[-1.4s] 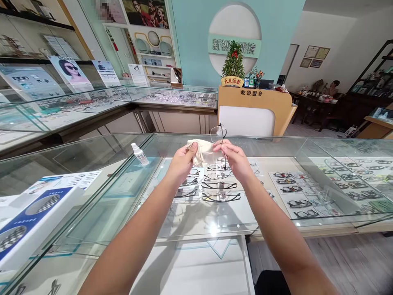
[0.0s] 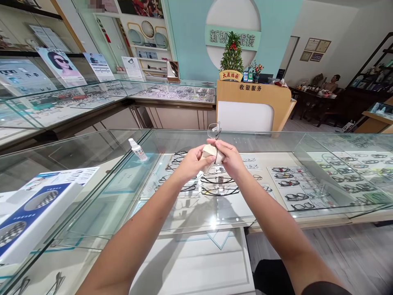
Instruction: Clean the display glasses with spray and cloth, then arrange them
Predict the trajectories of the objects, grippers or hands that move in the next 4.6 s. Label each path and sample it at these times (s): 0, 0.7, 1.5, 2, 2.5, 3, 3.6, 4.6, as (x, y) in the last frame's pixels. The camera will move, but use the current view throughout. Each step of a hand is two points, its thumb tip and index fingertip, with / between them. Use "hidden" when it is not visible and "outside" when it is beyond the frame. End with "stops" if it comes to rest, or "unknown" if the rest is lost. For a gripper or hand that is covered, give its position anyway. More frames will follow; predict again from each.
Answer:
cream cleaning cloth: (210, 153) (211, 155) (203, 157) (187, 141) (162, 142) (157, 154) stops
thin metal-rimmed glasses: (214, 138) (214, 137) (215, 140) (223, 135) (220, 136) (212, 143) (205, 138) (207, 132)
left hand: (220, 160)/(216, 153) (219, 159)/(215, 152) (208, 143)/(212, 148) (181, 133)/(181, 133) (158, 127)/(155, 128) (211, 153)/(193, 122) (202, 143)/(184, 128) (201, 143)/(183, 126)
right hand: (215, 142)/(208, 142) (214, 142)/(206, 142) (209, 147)/(207, 151) (226, 136)/(222, 139) (222, 138)/(219, 142) (217, 145)/(216, 151) (214, 147)/(224, 131) (217, 141)/(228, 126)

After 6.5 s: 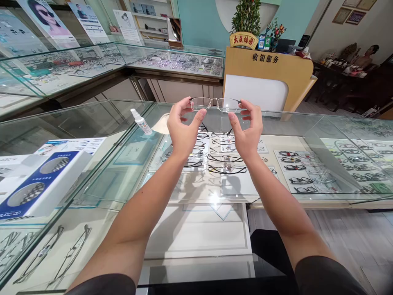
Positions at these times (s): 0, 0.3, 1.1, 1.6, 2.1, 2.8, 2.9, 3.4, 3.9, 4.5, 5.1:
thin metal-rimmed glasses: (214, 103) (214, 105) (211, 102) (211, 104) (207, 101) (212, 107) (212, 108) (212, 109) (216, 119) (219, 111) (184, 118)
left hand: (205, 111)/(191, 98) (209, 114)/(188, 98) (204, 113)/(191, 96) (207, 116)/(181, 93) (204, 114)/(181, 88) (209, 117)/(186, 95) (209, 118)/(187, 95) (208, 115)/(190, 95) (216, 127)/(207, 101) (219, 121)/(219, 123) (184, 123)/(180, 128)
right hand: (231, 115)/(238, 99) (233, 115)/(236, 102) (230, 120)/(236, 93) (227, 117)/(232, 96) (228, 120)/(233, 95) (238, 109)/(232, 106) (238, 109)/(233, 107) (238, 108)/(232, 108) (221, 120)/(220, 126) (225, 117)/(221, 122) (215, 129)/(212, 132)

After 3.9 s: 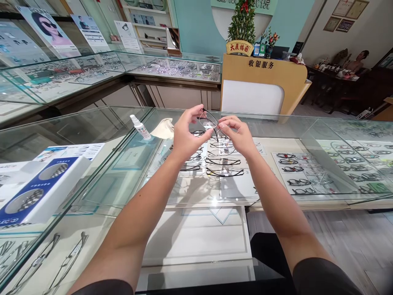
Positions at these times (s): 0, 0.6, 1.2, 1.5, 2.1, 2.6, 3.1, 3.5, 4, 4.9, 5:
cream cleaning cloth: (163, 129) (163, 129) (163, 129) (163, 129) (163, 129) (171, 129) (188, 95) (295, 135) (355, 134) (302, 169) (301, 168)
thin metal-rimmed glasses: (212, 124) (215, 116) (182, 123) (143, 153) (140, 156) stops
left hand: (213, 131)/(204, 107) (216, 126)/(216, 127) (182, 128)/(178, 132) (135, 150)/(136, 153) (145, 153)/(144, 147) (166, 134)/(162, 133) (190, 47)/(181, 49) (323, 54)/(318, 56) outside/(384, 75) (271, 140)/(269, 131) (275, 157)/(272, 151)
right hand: (218, 125)/(217, 130) (221, 122)/(218, 126) (212, 133)/(209, 136) (220, 128)/(234, 141) (221, 128)/(235, 140) (221, 127)/(234, 140) (218, 124)/(226, 128) (281, 121)/(299, 102) (341, 157)/(347, 144) (322, 170)/(324, 169) (314, 174)/(316, 172)

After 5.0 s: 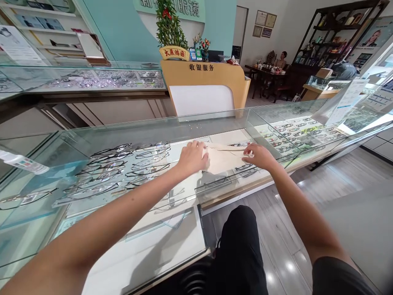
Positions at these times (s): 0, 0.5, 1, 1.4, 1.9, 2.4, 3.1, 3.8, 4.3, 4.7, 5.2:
bunch of dark-framed glasses: (146, 174) (146, 174) (146, 174) (146, 174) (146, 174) (150, 178) (147, 267) (188, 195) (189, 192) (188, 189) (183, 190)
left hand: (206, 154)/(205, 149) (200, 175)/(206, 169) (209, 187)/(208, 177) (208, 193)/(209, 178) (178, 230)/(184, 207) (20, 291)/(18, 265) outside/(37, 264) stops
right hand: (243, 159)/(245, 157) (247, 158)/(247, 159) (249, 132)/(248, 133) (240, 145)/(242, 141) (206, 161)/(206, 160) (156, 179)/(159, 178) (162, 261)/(163, 259) (188, 192)/(188, 192) (186, 195)/(190, 190) (188, 192)/(189, 189) (175, 203)/(179, 197)

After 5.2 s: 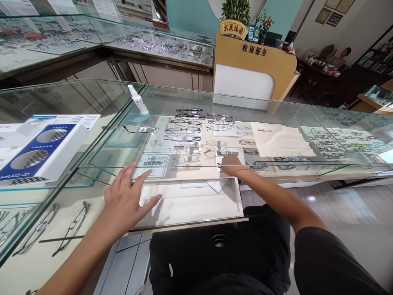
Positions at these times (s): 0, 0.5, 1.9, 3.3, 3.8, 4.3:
bunch of thin-framed glasses: (220, 125) (220, 125) (227, 178) hidden (226, 133) (230, 138)
left hand: (157, 189)/(149, 172) (182, 148)/(181, 143) (227, 181)/(219, 182) unknown
right hand: (222, 167)/(223, 164) (286, 141)/(286, 137) (288, 143)/(296, 136) (288, 143)/(293, 139) stops

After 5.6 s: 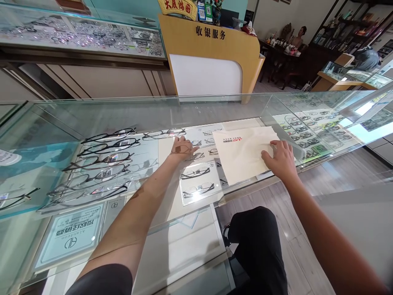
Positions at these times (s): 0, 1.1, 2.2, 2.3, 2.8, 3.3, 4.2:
light thin-framed glasses: (165, 134) (165, 134) (172, 131) (173, 132) (205, 223) (185, 190) (188, 135)
left hand: (200, 147)/(188, 149) (219, 212)/(199, 220) (170, 136)/(164, 133) (169, 137)/(164, 133) (207, 228)/(201, 227) (180, 188)/(181, 188) (185, 135)/(187, 137)
right hand: (264, 152)/(269, 145) (274, 151)/(285, 145) (287, 154)/(299, 142) (287, 155)/(299, 142) (292, 150)/(298, 142) (300, 146)/(299, 142) (301, 148)/(299, 144)

